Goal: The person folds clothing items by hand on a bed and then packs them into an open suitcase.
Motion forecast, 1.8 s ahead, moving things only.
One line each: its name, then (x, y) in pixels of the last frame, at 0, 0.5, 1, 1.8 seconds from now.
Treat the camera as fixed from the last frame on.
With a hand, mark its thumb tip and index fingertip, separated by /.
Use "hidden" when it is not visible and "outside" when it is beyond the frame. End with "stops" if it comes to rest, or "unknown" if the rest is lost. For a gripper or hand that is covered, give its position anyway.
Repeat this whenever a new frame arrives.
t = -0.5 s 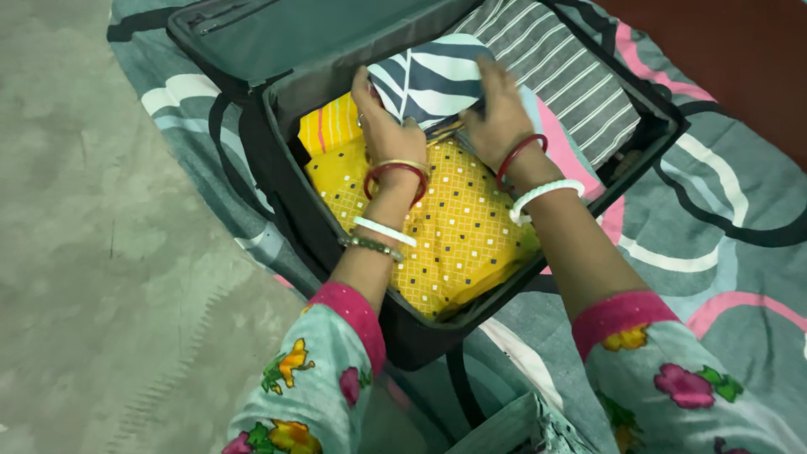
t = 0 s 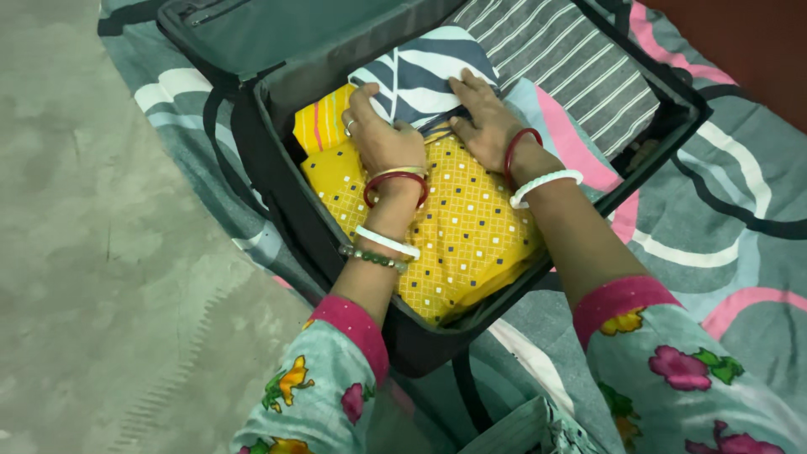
folded navy and white patterned cloth: (424, 78) (422, 73) (435, 91) (435, 91)
left hand: (397, 122)/(372, 83) (443, 111)/(419, 71) (444, 143)/(413, 106) (604, 366)/(599, 317)
right hand: (453, 123)/(452, 78) (450, 108)/(456, 71) (453, 148)/(463, 111) (597, 372)/(610, 317)

